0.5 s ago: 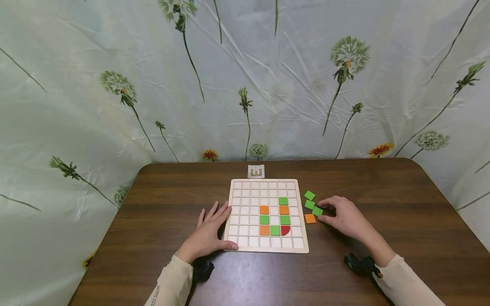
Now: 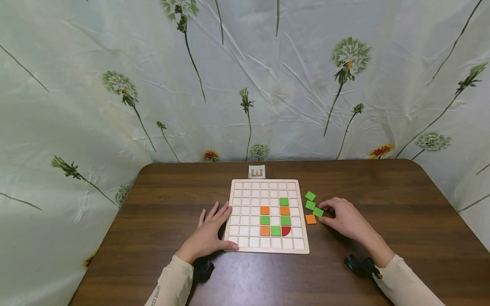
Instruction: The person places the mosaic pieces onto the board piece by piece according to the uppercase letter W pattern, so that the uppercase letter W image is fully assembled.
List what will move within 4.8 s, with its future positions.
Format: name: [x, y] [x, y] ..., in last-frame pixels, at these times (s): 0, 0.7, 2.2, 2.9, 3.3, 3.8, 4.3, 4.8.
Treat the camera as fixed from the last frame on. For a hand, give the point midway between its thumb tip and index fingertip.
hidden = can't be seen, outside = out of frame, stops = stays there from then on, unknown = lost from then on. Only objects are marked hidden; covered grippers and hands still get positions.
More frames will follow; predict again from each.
green square tile: [318, 212] [318, 211] [272, 223] [257, 229] stops
right hand: [318, 216] [318, 214] [271, 226] [256, 232] [254, 231] [253, 231] [268, 225] [295, 220]

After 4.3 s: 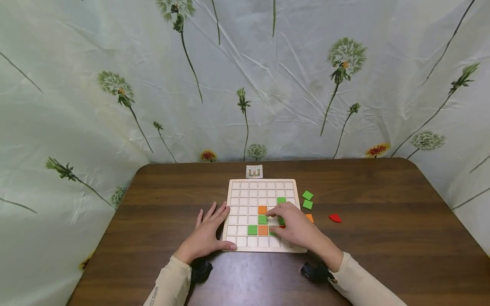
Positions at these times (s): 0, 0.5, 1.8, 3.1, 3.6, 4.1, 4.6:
red quarter-circle tile: [335, 218] [335, 218] [335, 217] [326, 215] [311, 217] [294, 218] [277, 220]
right hand: [266, 225] [293, 219] [334, 219] [326, 218] [310, 220] [294, 222] [276, 224]

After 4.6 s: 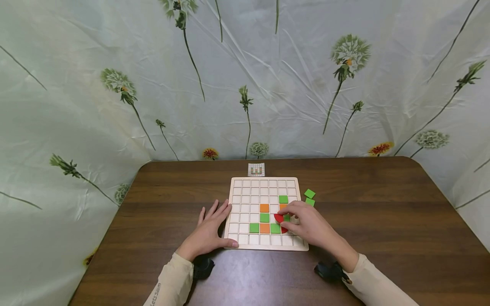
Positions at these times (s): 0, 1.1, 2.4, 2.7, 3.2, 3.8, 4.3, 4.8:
red quarter-circle tile: [279, 218] [249, 225] [244, 226] stops
right hand: [277, 222] [247, 228] [243, 230] [243, 230] [260, 219] [296, 210] [311, 205] [312, 203]

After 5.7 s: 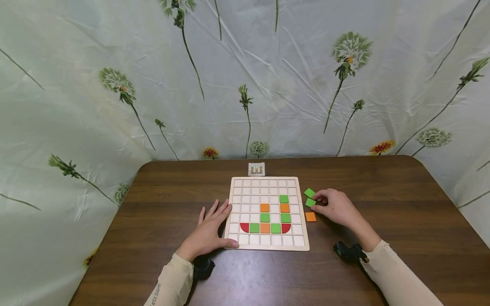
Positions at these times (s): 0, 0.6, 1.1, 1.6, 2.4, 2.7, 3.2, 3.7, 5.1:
green square tile: [310, 202] [310, 202] [309, 200] [300, 199] [275, 202] [265, 205] [252, 210] [247, 214] [245, 217]
right hand: [311, 205] [311, 205] [310, 203] [300, 202] [273, 205] [263, 208] [250, 212] [244, 216] [257, 204]

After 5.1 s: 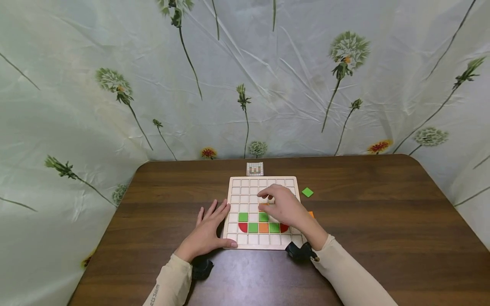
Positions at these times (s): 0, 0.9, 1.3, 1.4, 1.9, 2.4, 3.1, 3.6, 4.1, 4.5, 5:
orange square tile: [311, 214] [311, 214] [311, 214] [311, 214] [308, 216] [309, 216] [310, 209] [298, 203] [280, 202] [266, 202] [255, 204]
right hand: [256, 204] [302, 186] [308, 197] [309, 200] [309, 214] [310, 218] [309, 212] [298, 207] [279, 205] [265, 205] [252, 206]

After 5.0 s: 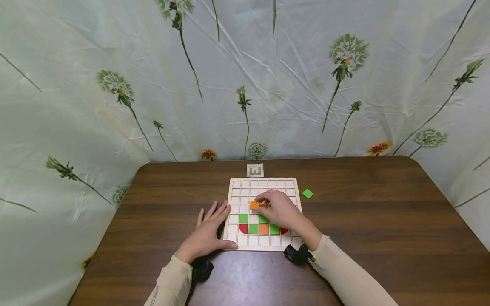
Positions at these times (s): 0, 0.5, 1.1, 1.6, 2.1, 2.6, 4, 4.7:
orange square tile: [255, 205] [247, 207] stops
right hand: [252, 207] [245, 208] [242, 209] [242, 210] [256, 200] [281, 194] [306, 194] [307, 193]

